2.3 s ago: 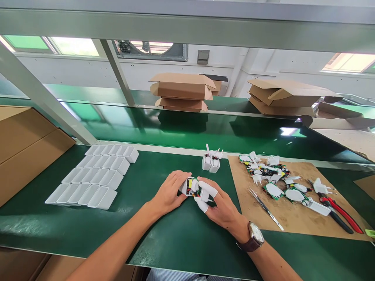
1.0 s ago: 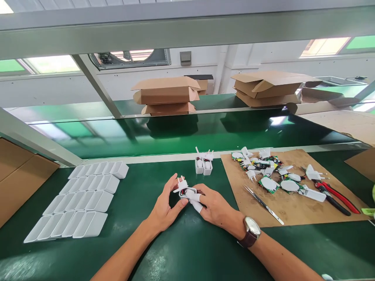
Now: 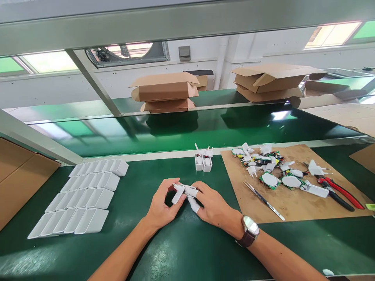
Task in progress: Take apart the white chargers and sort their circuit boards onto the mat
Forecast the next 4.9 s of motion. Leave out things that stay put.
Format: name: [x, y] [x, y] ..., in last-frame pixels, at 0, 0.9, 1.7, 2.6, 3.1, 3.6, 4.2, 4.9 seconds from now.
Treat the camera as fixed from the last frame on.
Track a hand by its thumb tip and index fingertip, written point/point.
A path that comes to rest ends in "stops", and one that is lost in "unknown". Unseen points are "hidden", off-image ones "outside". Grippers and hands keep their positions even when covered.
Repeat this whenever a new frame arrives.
white charger casing: [185, 193] [187, 197] [188, 196] [184, 163] [192, 163] stops
white charger casing: [122, 168] [122, 168] [122, 168] [122, 168] [122, 168] [136, 167] [172, 182] [176, 188]
circuit board with white plug: [270, 180] [270, 180] [270, 180] [270, 180] [270, 180] [270, 180] [270, 183] [197, 187]
left hand: [181, 195]/[178, 181] [186, 201]/[178, 181] [185, 200]/[180, 180] [187, 167]/[177, 152] [168, 175]/[167, 160] [140, 169]/[138, 172] [175, 191]/[174, 190] [177, 195]/[177, 180]
right hand: [193, 199]/[185, 194] [190, 193]/[182, 191] [189, 193]/[183, 192] [212, 170]/[212, 161] [210, 175]/[208, 165] [204, 185]/[199, 172] [279, 190]/[275, 188] [198, 192]/[195, 181]

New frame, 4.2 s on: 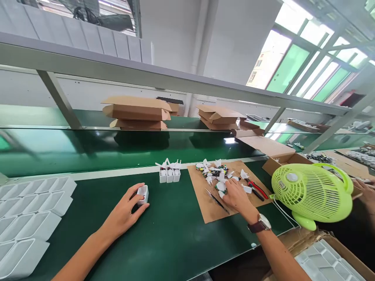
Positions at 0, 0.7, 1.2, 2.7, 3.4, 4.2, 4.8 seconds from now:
white charger casing: [142, 194] [144, 200] [145, 199] [150, 201] [150, 201] [151, 203] [154, 202]
circuit board with white plug: [221, 187] [166, 198] [168, 198] [160, 201] [160, 201] [160, 201] [153, 203]
left hand: [145, 202]/[143, 203] [146, 207]/[147, 192] [148, 210]/[143, 188] [147, 206]/[153, 188] [148, 207]/[153, 188] [150, 208]/[154, 189] [148, 210]/[155, 190]
right hand: [227, 192]/[224, 190] [167, 201]/[165, 192] [177, 204]/[167, 197] [170, 210]/[160, 196] [169, 210]/[159, 197] [164, 211]/[160, 192] [164, 208]/[155, 198]

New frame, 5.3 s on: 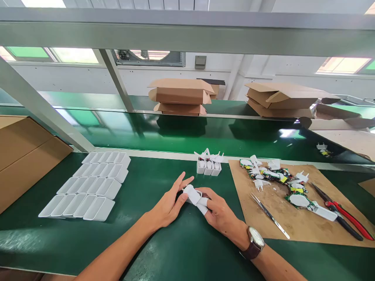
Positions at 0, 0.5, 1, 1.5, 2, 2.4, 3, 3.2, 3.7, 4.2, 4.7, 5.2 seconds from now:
white charger casing: [195, 197] [195, 196] [195, 194] [193, 194] [193, 195] [195, 194] [195, 200] [196, 200] [195, 200] [189, 192] [189, 164] [193, 167]
left hand: [184, 194]/[184, 172] [184, 193]/[183, 171] [183, 194]/[179, 170] [180, 189]/[185, 183] [180, 190]/[186, 184] [189, 200]/[182, 174] [189, 205]/[192, 186] [189, 206]/[192, 185] [188, 206]/[192, 186] [189, 199]/[186, 179] [191, 169]/[181, 153] [161, 175]/[158, 160]
right hand: [202, 202]/[191, 198] [201, 202]/[192, 200] [203, 200]/[194, 194] [198, 201]/[191, 195] [198, 201]/[195, 190] [198, 197]/[195, 189] [197, 197]/[190, 193] [196, 199]/[190, 195] [196, 199]/[189, 196] [197, 195]/[193, 185] [218, 175]/[220, 163] [219, 186]/[217, 172]

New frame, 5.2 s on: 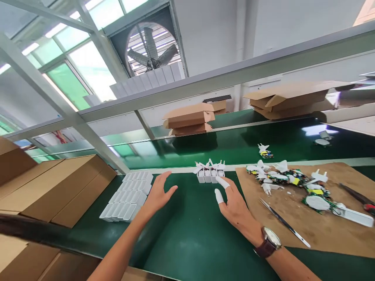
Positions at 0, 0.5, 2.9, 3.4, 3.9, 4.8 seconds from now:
white charger casing: [131, 212] [133, 216] [197, 204] [199, 205] [200, 204] [191, 195]
circuit board with white plug: [265, 151] [265, 151] [294, 175] hidden hidden [291, 175]
circuit board with white plug: [323, 139] [323, 139] [323, 139] [272, 143] [244, 145] [192, 202]
left hand: [173, 185]/[171, 173] [135, 219]/[127, 225] [201, 209]/[200, 190] [202, 213]/[199, 191] [203, 214]/[200, 190] [197, 203]/[193, 185]
right hand: [219, 190]/[215, 178] [212, 199]/[205, 188] [307, 176]/[295, 172] unknown

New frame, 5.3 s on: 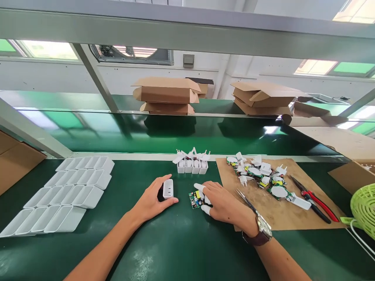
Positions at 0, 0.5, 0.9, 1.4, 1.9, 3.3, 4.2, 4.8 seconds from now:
white charger casing: [168, 189] [168, 188] [170, 191] [170, 192] [171, 192] [172, 193] [181, 196] [181, 198]
circuit board with white plug: [197, 199] [187, 191] [183, 197] [183, 195] [184, 194] [186, 194] [176, 194] [178, 198]
left hand: [174, 196]/[170, 176] [173, 197]/[169, 174] [174, 195]/[173, 178] [174, 196]/[174, 179] [173, 196]/[175, 179] [176, 198]/[177, 180] [179, 205]/[169, 172] [180, 206]/[169, 173]
right hand: [207, 204]/[202, 201] [195, 195]/[190, 181] [191, 201]/[185, 189] [194, 203]/[184, 193] [196, 203]/[184, 195] [195, 204]/[184, 192] [187, 201]/[178, 198] [187, 201]/[179, 195]

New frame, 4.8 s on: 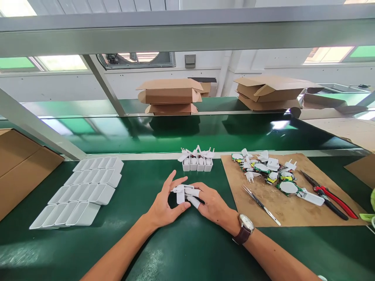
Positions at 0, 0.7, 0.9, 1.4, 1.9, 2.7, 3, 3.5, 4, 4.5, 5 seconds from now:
left hand: [186, 201]/[174, 170] [184, 198]/[175, 173] [184, 198]/[175, 173] [184, 200]/[176, 173] [189, 204]/[178, 172] [188, 202]/[184, 180] [190, 202]/[185, 181] [191, 205]/[179, 175] [193, 211]/[172, 170] [189, 202]/[176, 173] [187, 201]/[178, 179]
right hand: [193, 196]/[185, 191] [193, 196]/[187, 188] [193, 197]/[187, 192] [193, 197]/[188, 184] [191, 190]/[187, 182] [187, 193]/[180, 190] [187, 193]/[179, 189] [192, 192]/[187, 183] [195, 195]/[185, 192] [192, 189]/[188, 185] [189, 193]/[184, 192]

